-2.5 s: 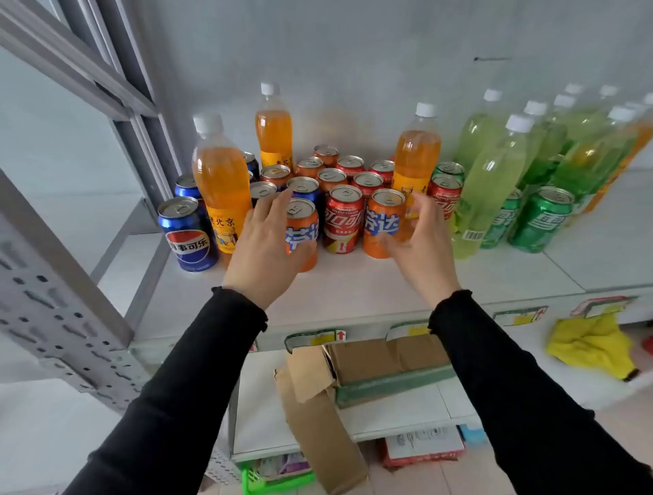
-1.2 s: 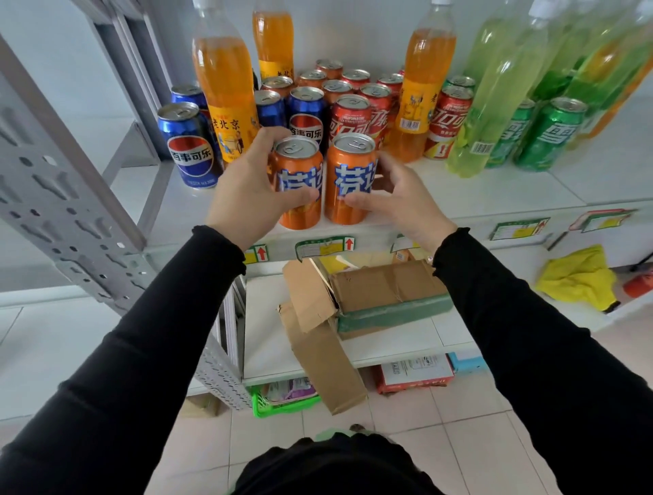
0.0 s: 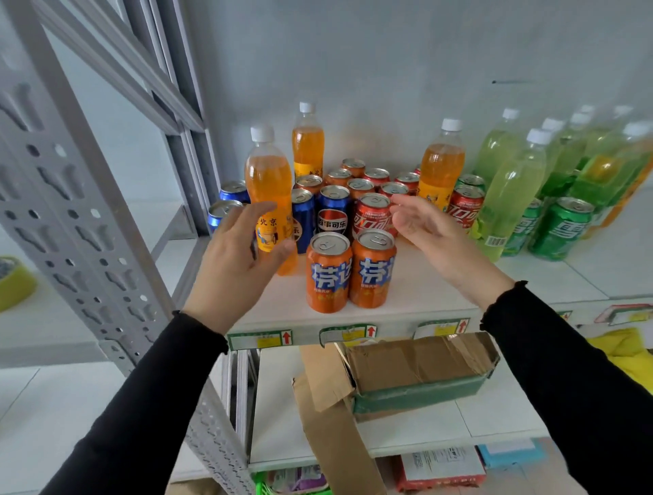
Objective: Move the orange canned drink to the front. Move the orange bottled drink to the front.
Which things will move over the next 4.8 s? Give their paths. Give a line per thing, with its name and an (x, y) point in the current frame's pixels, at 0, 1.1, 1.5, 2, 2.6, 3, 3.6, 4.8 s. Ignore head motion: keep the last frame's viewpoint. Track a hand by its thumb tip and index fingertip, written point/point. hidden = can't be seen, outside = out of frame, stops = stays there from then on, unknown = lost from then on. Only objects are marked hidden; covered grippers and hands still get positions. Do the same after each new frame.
orange soda bottle: (271, 201) (269, 209) (276, 208) (357, 117) (616, 212) (621, 230) (573, 220) (518, 224)
orange soda bottle: (439, 176) (427, 192) (422, 193) (474, 180) outside outside outside outside
left hand: (289, 237)/(273, 203) (286, 199)/(261, 178) (297, 198)/(269, 174) (406, 113)/(368, 44) outside outside outside outside
right hand: (396, 215)/(389, 195) (408, 197)/(437, 183) (405, 208)/(424, 189) (459, 201)/(481, 172) outside outside outside outside

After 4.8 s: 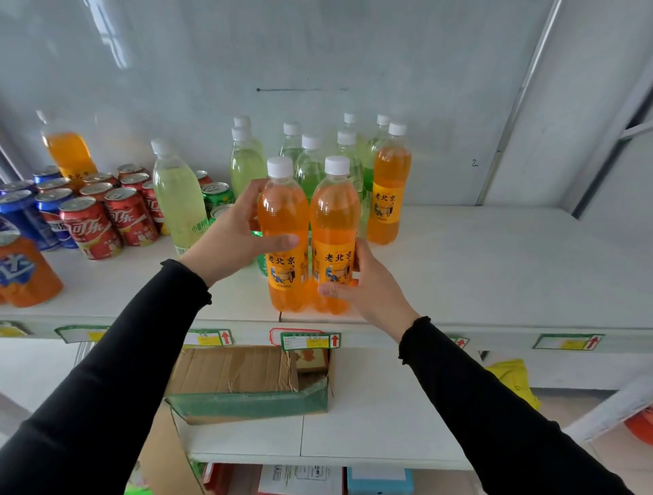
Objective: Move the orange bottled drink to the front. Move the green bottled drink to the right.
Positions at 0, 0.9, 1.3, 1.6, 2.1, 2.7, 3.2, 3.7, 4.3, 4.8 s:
orange soda bottle: (285, 237) (289, 262) stops
green-label drink bottle: (309, 171) (309, 171) (309, 171) (313, 184) (312, 161) (421, 75) (607, 182) (576, 242) (583, 241) (563, 235)
green-label drink bottle: (350, 168) (350, 168) (350, 168) (346, 171) (368, 171) (493, 122) outside outside (626, 245) (608, 235)
left hand: (302, 241)/(283, 189) (249, 147)/(268, 151) (317, 173)/(313, 152) (320, 182)/(322, 159) (323, 140)/(322, 116) (440, 50)/(449, 5) outside/(643, 120) (608, 231)/(616, 200) (644, 243)/(622, 197) (599, 229)/(590, 186)
right hand: (315, 286)/(336, 239) (378, 207)/(369, 206) (342, 204)/(351, 192) (337, 200)/(345, 192) (353, 187)/(364, 169) (469, 149)/(494, 126) outside (652, 265)/outside (620, 290)/(626, 252) (600, 280)/(608, 244)

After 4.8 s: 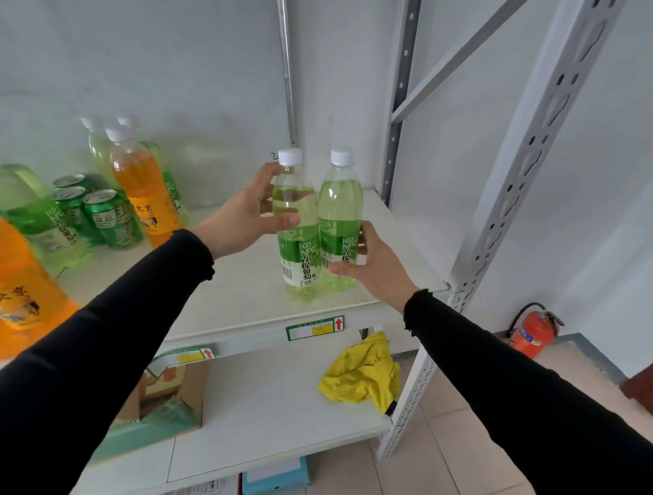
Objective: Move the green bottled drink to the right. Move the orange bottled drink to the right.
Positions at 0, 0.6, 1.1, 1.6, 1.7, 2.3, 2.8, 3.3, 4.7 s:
green-label drink bottle: (297, 227) (280, 189) stops
green-label drink bottle: (340, 220) (314, 187) stops
orange soda bottle: (146, 189) (146, 189) (146, 189) (146, 189) (146, 189) (146, 195) (145, 199) (111, 183) outside
left hand: (298, 221)/(293, 178) (280, 185)/(271, 148) (281, 184)/(264, 141) (244, 209)/(233, 172) (222, 209)/(218, 176) outside/(12, 116) outside outside outside
right hand: (328, 266)/(344, 229) (307, 222)/(318, 196) (307, 223)/(321, 198) (293, 210)/(293, 181) (267, 214)/(266, 185) (117, 202)/(151, 174) (92, 196)/(124, 179) (40, 180)/(74, 151) outside

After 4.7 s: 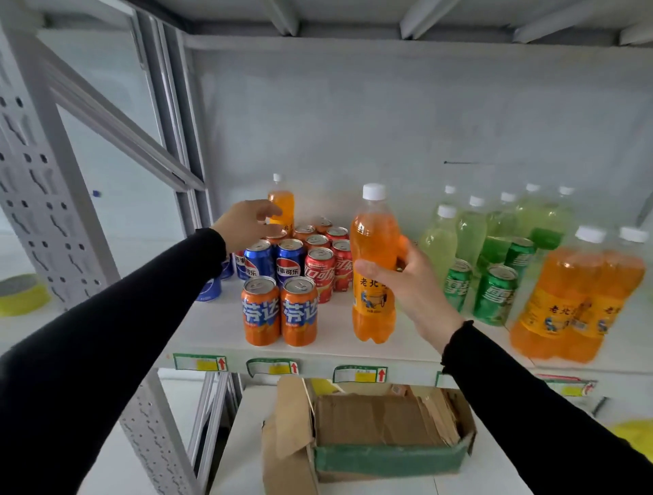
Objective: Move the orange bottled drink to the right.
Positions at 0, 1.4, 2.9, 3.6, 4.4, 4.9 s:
orange soda bottle: (374, 265) (376, 251) (633, 251) (567, 242) (574, 238) (579, 236)
orange soda bottle: (281, 209) (314, 164) (557, 218) (547, 231) stops
left hand: (281, 230)/(281, 217) (333, 145)/(332, 107) (573, 208)/(567, 185) (564, 232)/(549, 218) (557, 221)/(549, 216) (564, 222)/(557, 214)
right hand: (356, 262)/(372, 238) (359, 246)/(387, 224) (632, 240)/(624, 226) (564, 249)/(550, 230) (574, 232)/(562, 222) (580, 235)/(565, 222)

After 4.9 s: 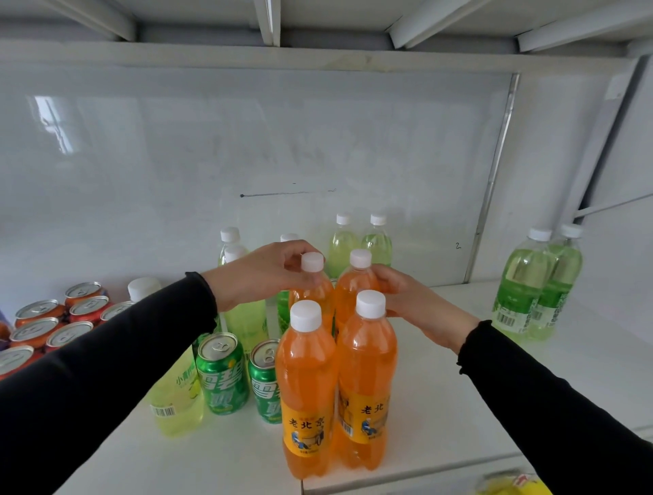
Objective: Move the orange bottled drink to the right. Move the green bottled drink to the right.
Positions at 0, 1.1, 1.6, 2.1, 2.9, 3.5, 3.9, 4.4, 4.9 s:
green-label drink bottle: (286, 304) (286, 304) (286, 304) (286, 304) (296, 278) (307, 180) (364, 155) (436, 207) (581, 303)
green-label drink bottle: (377, 250) (377, 250) (376, 265) (378, 268) (378, 260) (407, 224) (466, 228) (542, 269) outside
left hand: (325, 280)/(326, 265) (336, 228)/(330, 211) (349, 251)/(341, 242) (322, 216)/(318, 218) (302, 273)/(308, 266) (314, 150)/(315, 139) (369, 120)/(366, 99) (440, 159)/(451, 141) (626, 222)/(622, 241)
right hand: (352, 292)/(347, 272) (394, 238)/(399, 233) (372, 255)/(378, 238) (365, 256)/(380, 242) (365, 266)/(374, 248) (394, 215)/(406, 197) (451, 213)/(470, 195) (528, 246)/(547, 226) outside/(648, 270)

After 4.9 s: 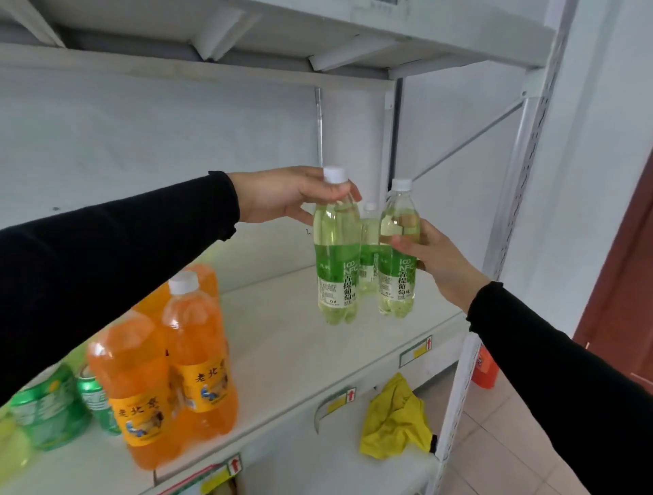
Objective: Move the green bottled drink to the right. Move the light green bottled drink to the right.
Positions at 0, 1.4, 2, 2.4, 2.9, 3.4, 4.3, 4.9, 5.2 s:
green-label drink bottle: (338, 248) (382, 271) stops
green-label drink bottle: (398, 249) (404, 262) (405, 263) (406, 255) stops
light green drink bottle: (46, 273) (46, 273) (46, 273) (46, 273) (46, 273) (46, 273) (48, 280) (16, 161) (124, 149)
light green drink bottle: (194, 250) (194, 250) (194, 250) (194, 250) (194, 250) (194, 250) (197, 251) (227, 207) (264, 203)
left hand: (347, 188)/(357, 202) (395, 257)/(386, 240) (396, 259)/(386, 238) (372, 264)/(361, 233) (262, 242)/(259, 220) (50, 228)/(50, 203) (51, 297)/(63, 276) (11, 151)/(10, 126) (109, 142)/(122, 118)
right hand: (387, 238)/(392, 222) (405, 276)/(396, 263) (407, 281)/(396, 266) (433, 264)/(429, 246) (333, 276)/(322, 256) (208, 242)/(218, 228) (179, 257)/(190, 241) (207, 197)/(224, 180) (240, 195)/(254, 172)

